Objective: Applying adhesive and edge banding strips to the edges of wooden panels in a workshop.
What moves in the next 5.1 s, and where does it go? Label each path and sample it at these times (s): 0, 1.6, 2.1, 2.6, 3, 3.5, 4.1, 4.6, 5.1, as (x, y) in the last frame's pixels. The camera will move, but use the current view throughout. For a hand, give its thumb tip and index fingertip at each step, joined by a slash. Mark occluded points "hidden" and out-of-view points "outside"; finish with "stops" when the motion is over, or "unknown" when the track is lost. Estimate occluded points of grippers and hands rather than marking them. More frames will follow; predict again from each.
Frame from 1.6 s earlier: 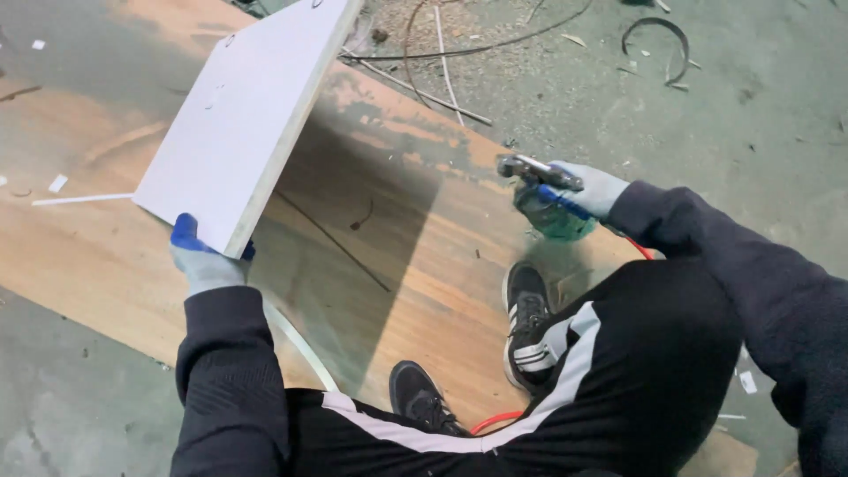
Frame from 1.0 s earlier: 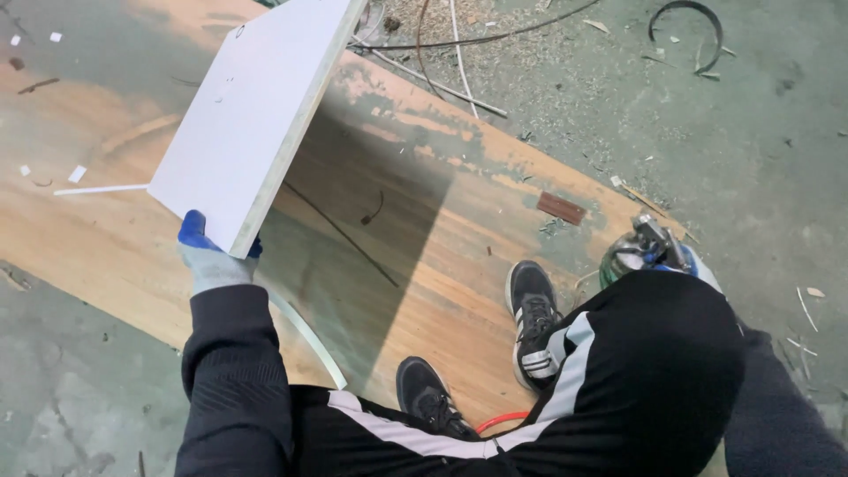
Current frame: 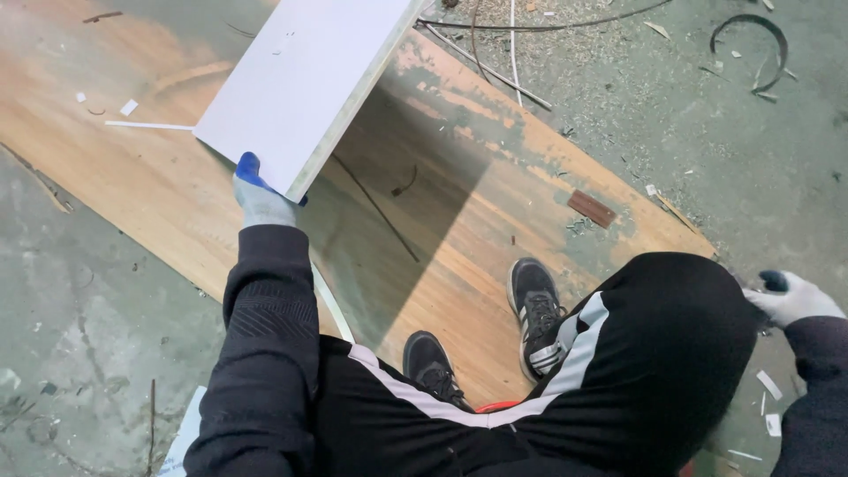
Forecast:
white wooden panel: (315, 66) (341, 26) (487, 19) (621, 12) outside hidden hidden hidden hidden
cream edge banding strip: (326, 294) (326, 294) (326, 294) (328, 252) (266, 235) outside outside outside hidden
left hand: (254, 156)/(270, 153) (376, 366)/(332, 384) (380, 329)/(346, 340) (354, 340)/(345, 347) (315, 331)/(305, 358) outside outside outside unknown
right hand: (736, 292)/(761, 275) outside unknown

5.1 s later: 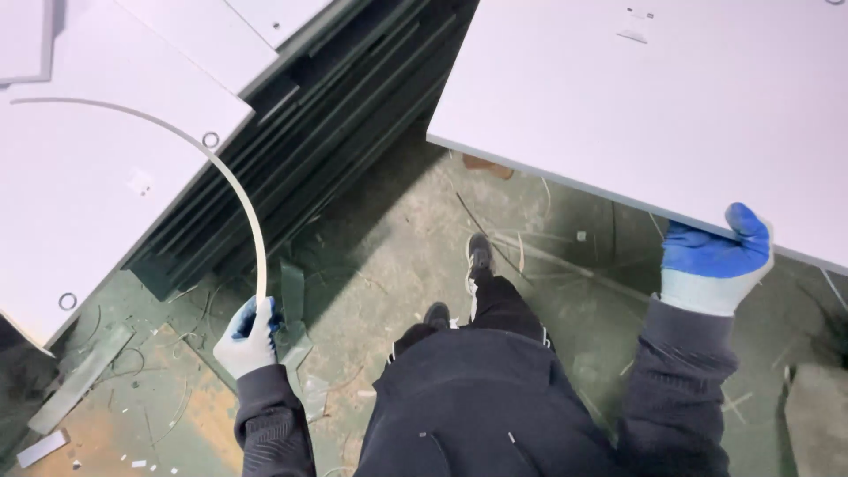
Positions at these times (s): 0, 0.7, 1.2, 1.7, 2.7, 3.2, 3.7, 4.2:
white wooden panel: (676, 86) outside outside outside outside outside outside outside
cream edge banding strip: (199, 146) (173, 116) outside outside outside outside outside outside
left hand: (267, 301)/(260, 299) (293, 207)/(287, 217) (133, 40)/(133, 52) outside outside outside outside outside
right hand: (722, 210)/(731, 203) outside outside outside outside/(389, 3) outside outside outside

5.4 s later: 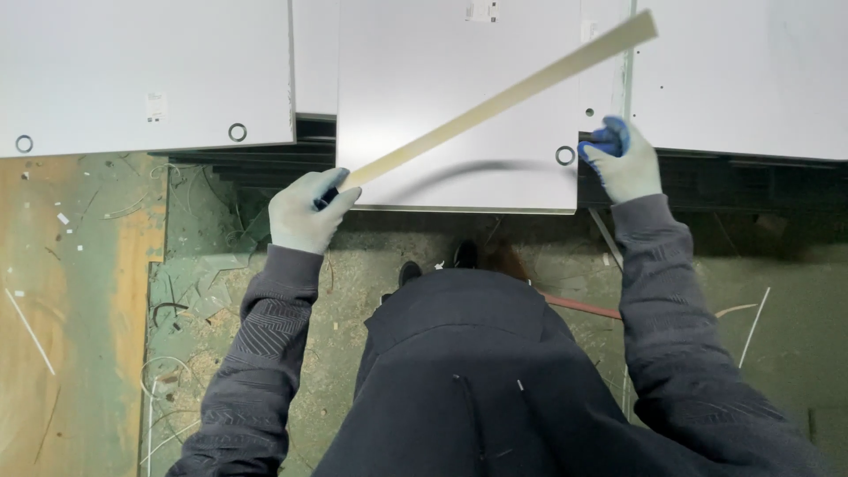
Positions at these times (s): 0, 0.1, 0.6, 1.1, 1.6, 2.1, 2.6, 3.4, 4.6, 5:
cream edge banding strip: (497, 103) (527, 119) (580, 165) (544, 224) (472, 227) (477, 218) (471, 232) (475, 208) stops
left hand: (359, 189)/(346, 170) (372, 188)/(365, 174) (400, 184)/(397, 165) (373, 226)/(372, 211) (324, 202)/(324, 196) (330, 198)/(337, 195) (336, 200)/(346, 201) (338, 200)/(348, 204) (345, 204)/(347, 192) (359, 209)/(350, 203)
right hand: (581, 146)/(605, 122) (606, 144)/(654, 84) (714, 169)/(770, 107) (678, 166)/(707, 152) (579, 196)/(590, 180) (592, 219)/(602, 208) (581, 223)/(589, 210) (582, 219)/(600, 211) (582, 216)/(600, 209) (583, 217)/(607, 212)

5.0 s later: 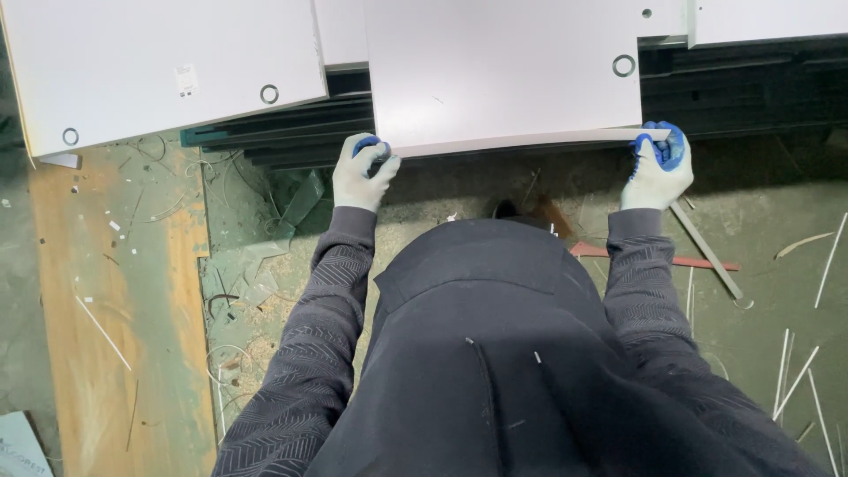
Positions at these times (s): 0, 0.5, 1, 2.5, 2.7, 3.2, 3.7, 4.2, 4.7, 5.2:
left hand: (399, 158)/(389, 153) (397, 157)/(388, 150) (404, 154)/(406, 145) (427, 155)/(427, 128) (458, 170)/(441, 131) (450, 155)/(441, 139) (447, 151)/(438, 142) (479, 179)/(465, 129) (473, 152)/(469, 138) (469, 152)/(473, 133)

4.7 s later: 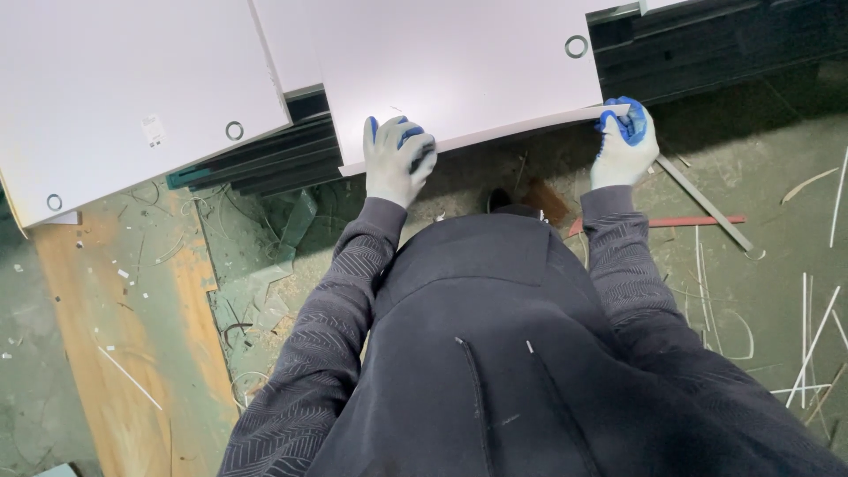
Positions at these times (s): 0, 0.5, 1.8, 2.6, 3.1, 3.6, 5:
left hand: (438, 154)/(432, 140) (435, 154)/(435, 135) (450, 150)/(447, 129) (468, 145)/(462, 131) (466, 142)/(467, 116) (485, 140)/(480, 123) (503, 134)/(506, 114)

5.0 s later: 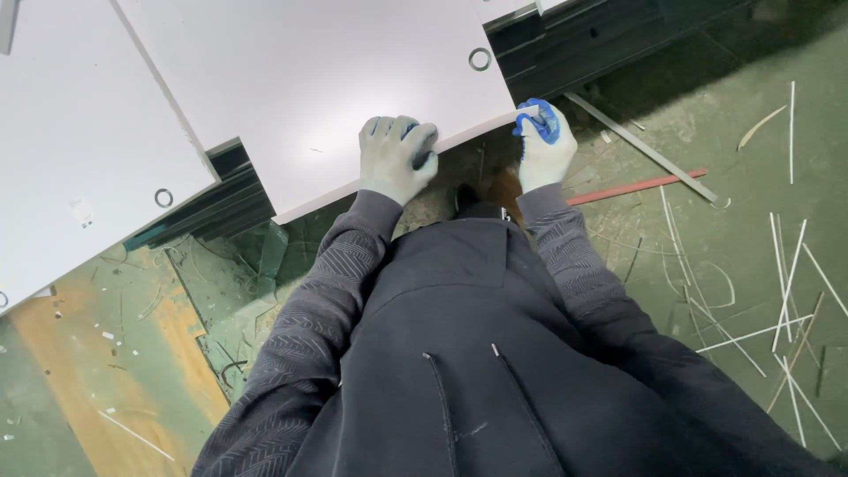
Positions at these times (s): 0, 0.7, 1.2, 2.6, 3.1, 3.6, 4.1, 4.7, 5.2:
left hand: (433, 152)/(432, 132) (442, 148)/(436, 130) (443, 147)/(436, 130) (482, 152)/(450, 121) (475, 138)/(465, 101) (494, 144)/(471, 93) (481, 134)/(466, 92) (498, 134)/(518, 80) (497, 128)/(512, 103)

